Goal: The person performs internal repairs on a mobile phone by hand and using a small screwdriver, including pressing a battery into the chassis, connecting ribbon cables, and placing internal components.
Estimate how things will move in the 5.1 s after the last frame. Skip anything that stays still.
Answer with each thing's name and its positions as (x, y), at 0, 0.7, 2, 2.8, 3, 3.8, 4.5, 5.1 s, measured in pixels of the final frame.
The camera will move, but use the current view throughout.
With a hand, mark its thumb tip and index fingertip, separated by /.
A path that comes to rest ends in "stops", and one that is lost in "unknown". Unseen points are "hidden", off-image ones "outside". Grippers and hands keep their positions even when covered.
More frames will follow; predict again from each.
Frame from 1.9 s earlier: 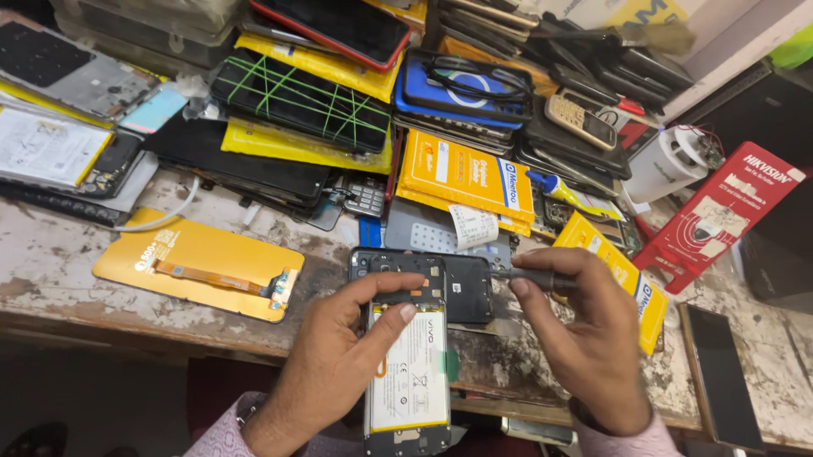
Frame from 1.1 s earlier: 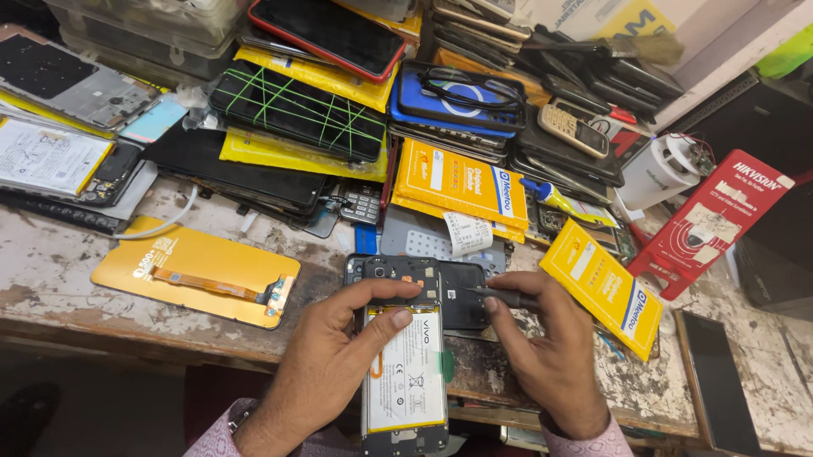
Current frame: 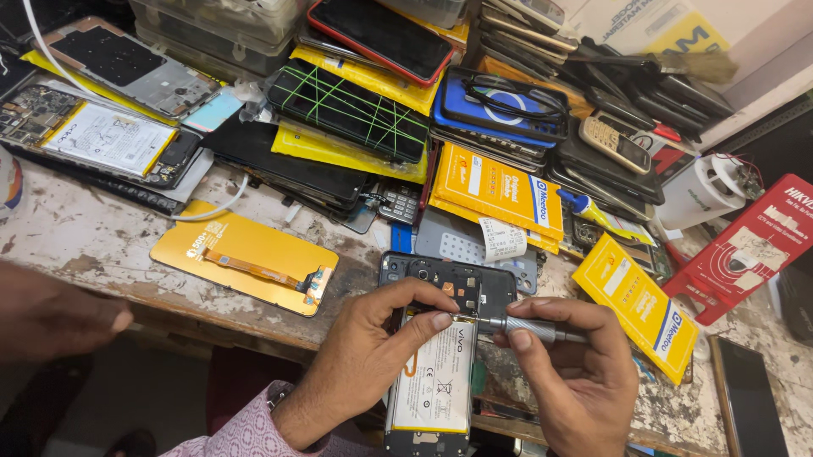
opened Vivo phone with exposed white battery: (433, 362) (433, 361) (423, 371) stops
small silver precision screwdriver: (523, 329) (508, 338) (487, 301) (461, 299) (464, 291) (463, 279) (460, 274) (455, 276)
left hand: (444, 321)/(451, 316) (444, 316)/(447, 312) (446, 336)/(423, 236) (437, 348)/(419, 249) (443, 338)/(419, 232) (439, 338)/(419, 240) (442, 343)/(421, 245) (438, 340)/(415, 241)
right hand: (521, 335)/(542, 310) (502, 354)/(530, 332) (473, 309)/(484, 285) (468, 321)/(465, 300) (454, 318)/(460, 282) (472, 306)/(462, 264) (464, 303)/(459, 264) (446, 297)/(447, 258)

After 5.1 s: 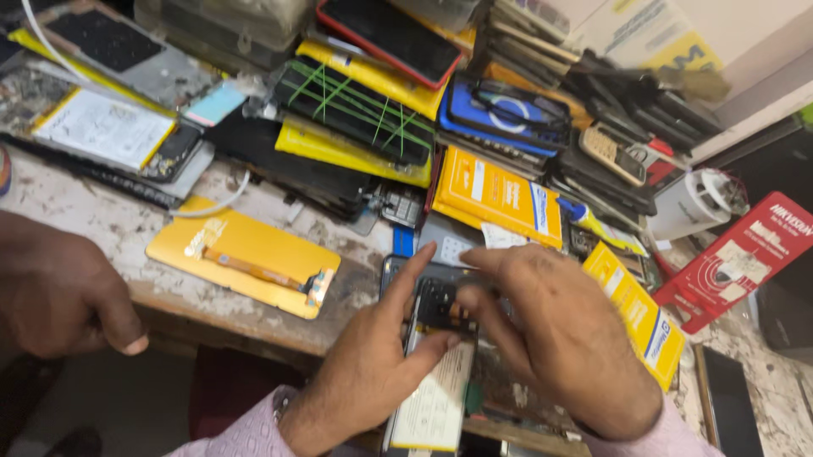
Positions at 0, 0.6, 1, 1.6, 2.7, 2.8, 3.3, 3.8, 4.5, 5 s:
opened Vivo phone with exposed white battery: (433, 371) (433, 367) (434, 370) (444, 344) (433, 337) (433, 339) (430, 350) (429, 346) (445, 344) (443, 353)
small silver precision screwdriver: (475, 278) (465, 277) (484, 281) (585, 318) (542, 302) (542, 303) (528, 322) (524, 326) (543, 321) (489, 323)
left hand: (451, 341)/(429, 241) (449, 337)/(427, 239) (446, 339)/(429, 240) (446, 310)/(424, 231) (433, 317)/(437, 274) (436, 318)/(439, 283) (449, 314)/(456, 293) (446, 309)/(452, 301) (446, 339)/(448, 328) (446, 353)/(451, 346)
right hand: (464, 298)/(469, 259) (455, 302)/(463, 273) (461, 316)/(443, 282) (559, 318)/(632, 282) (526, 307)/(554, 292) (529, 311)/(561, 294) (521, 329)/(566, 314) (509, 334)/(556, 319) (529, 331)/(578, 313) (479, 335)/(514, 314)

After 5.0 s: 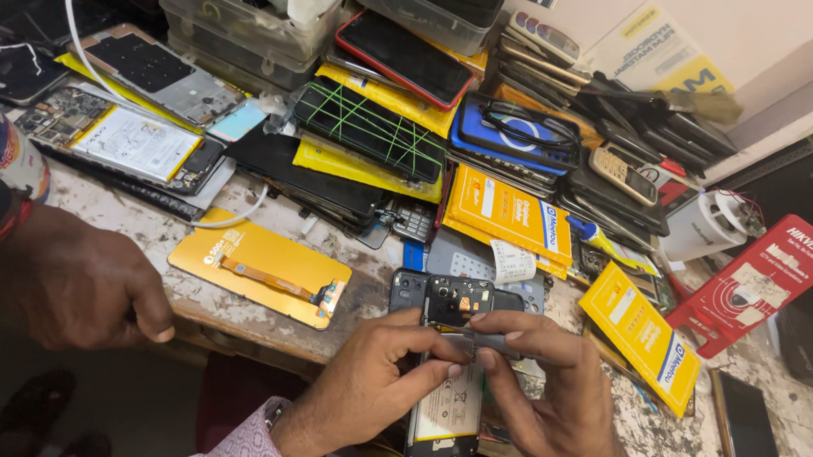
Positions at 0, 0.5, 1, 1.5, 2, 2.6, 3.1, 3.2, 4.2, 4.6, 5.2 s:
small silver precision screwdriver: (495, 343) (481, 347) (468, 348) (468, 347) (480, 340) (457, 336) (467, 337) (473, 326) hidden hidden (538, 381)
right hand: (486, 354)/(521, 334) (479, 365)/(505, 348) (483, 372)/(487, 351) (476, 371)/(487, 345) (501, 370)/(505, 330) (489, 377)/(465, 325) (474, 360)/(467, 302) (476, 360)/(465, 305) (469, 346)/(462, 304) (463, 344)/(459, 302) (536, 388)/(564, 380)

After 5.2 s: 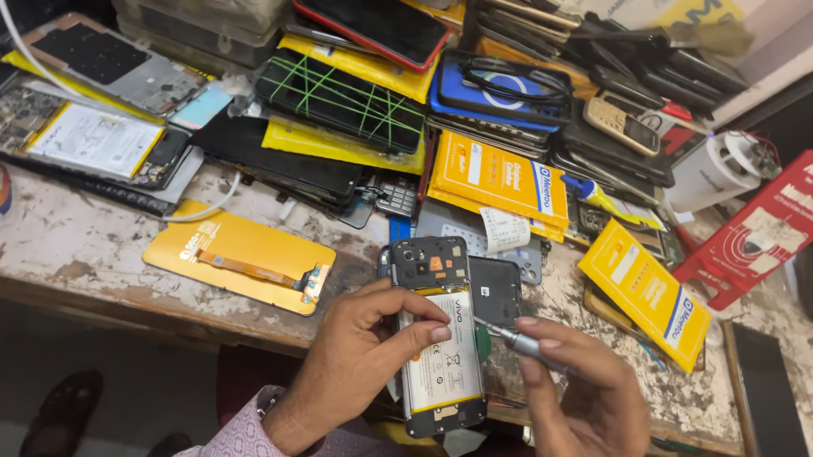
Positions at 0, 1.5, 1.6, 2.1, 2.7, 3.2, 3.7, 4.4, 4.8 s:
opened Vivo phone with exposed white battery: (438, 338) (438, 342) (437, 342) (435, 344) (432, 343) (438, 342) (439, 342) (436, 339) (401, 317)
small silver precision screwdriver: (527, 345) (540, 294) (533, 286) (522, 284) (518, 267) (508, 260) (514, 270) (522, 260) (559, 305)
left hand: (441, 333)/(442, 324) (442, 333)/(453, 308) (441, 332)/(450, 309) (442, 334)/(454, 311) (435, 333)/(446, 312) (439, 333)/(452, 305) (441, 329)/(454, 305) (434, 329)/(441, 304) (379, 298)/(376, 274)
right hand: (526, 353)/(553, 342) (539, 309)/(566, 290) (535, 304)/(559, 287) (520, 298)/(540, 280) (527, 291)/(535, 261) (522, 291)/(506, 248) (518, 279)/(515, 222) (522, 273)/(530, 242) (549, 312)/(570, 295)

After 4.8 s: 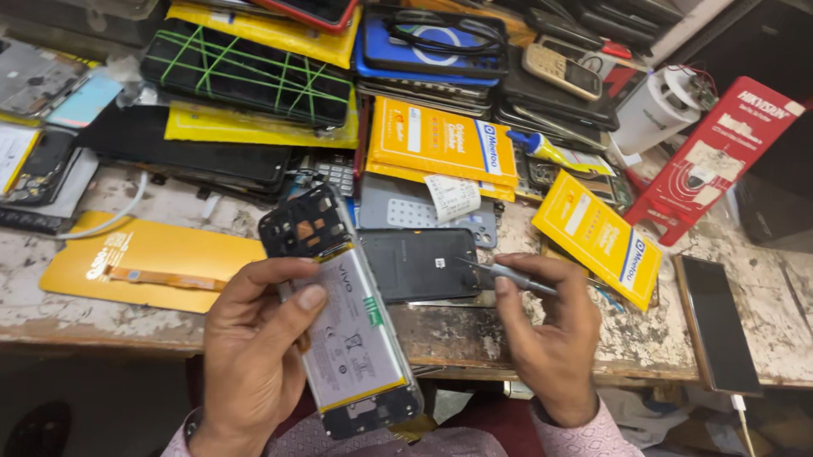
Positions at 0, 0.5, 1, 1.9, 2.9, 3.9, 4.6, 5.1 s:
opened Vivo phone with exposed white battery: (340, 314) (321, 316) (329, 316) (360, 327) (363, 330) (362, 342) (352, 340) (358, 344)
small silver precision screwdriver: (511, 275) (478, 273) (433, 296) (456, 304) (454, 311) (432, 302) (391, 293) (395, 299)
left hand: (313, 297)/(306, 270) (286, 298)/(279, 277) (301, 303)/(294, 280) (362, 305)/(371, 281) (370, 313)/(370, 302) (362, 325)/(340, 221) (358, 321)/(311, 207) (367, 327)/(317, 211)
right hand: (501, 284)/(521, 264) (462, 279)/(476, 257) (424, 303)/(430, 278) (456, 312)/(484, 286) (451, 321)/(479, 298) (430, 315)/(443, 297) (419, 329)/(378, 278) (421, 313)/(391, 259)

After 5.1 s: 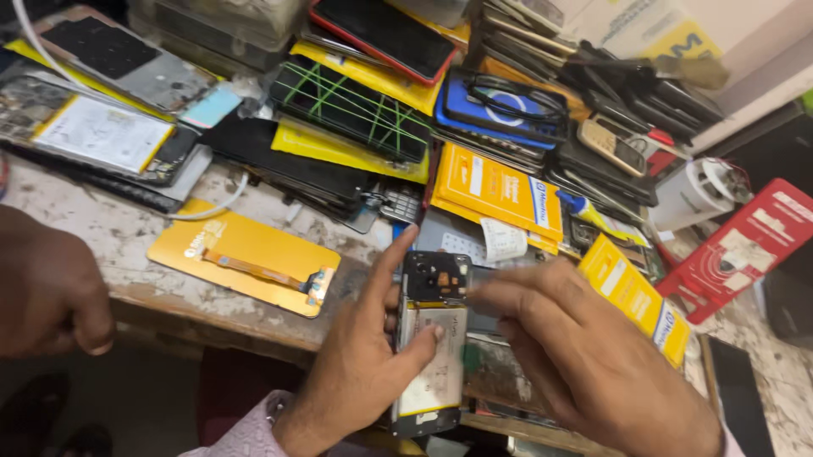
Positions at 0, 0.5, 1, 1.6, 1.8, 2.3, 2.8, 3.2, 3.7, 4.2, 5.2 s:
opened Vivo phone with exposed white battery: (431, 345) (428, 347) (431, 343) (433, 343) (429, 344) (372, 309) (381, 323) (413, 332) (417, 337) (418, 339) (419, 343)
small silver precision screwdriver: (485, 306) (475, 286) (483, 283) (490, 293) (487, 295) (545, 299) (468, 279) (553, 310) (506, 318) (503, 322) (517, 309)
left hand: (439, 332)/(411, 225) (429, 330)/(402, 226) (434, 325)/(409, 225) (434, 323)/(407, 223) (429, 325)/(404, 226) (360, 292)/(324, 194) (370, 300)/(342, 219) (421, 308)/(424, 276) (428, 306)/(436, 290) (426, 303)/(431, 296) (424, 316)/(406, 219)
right hand: (502, 323)/(490, 271) (490, 317)/(476, 275) (487, 323)/(480, 279) (490, 324)/(486, 284) (485, 320)/(487, 286) (541, 305)/(567, 283) (460, 285)/(470, 263) (541, 311)/(573, 291) (506, 327)/(535, 307) (502, 332)/(530, 314) (509, 323)/(543, 304)

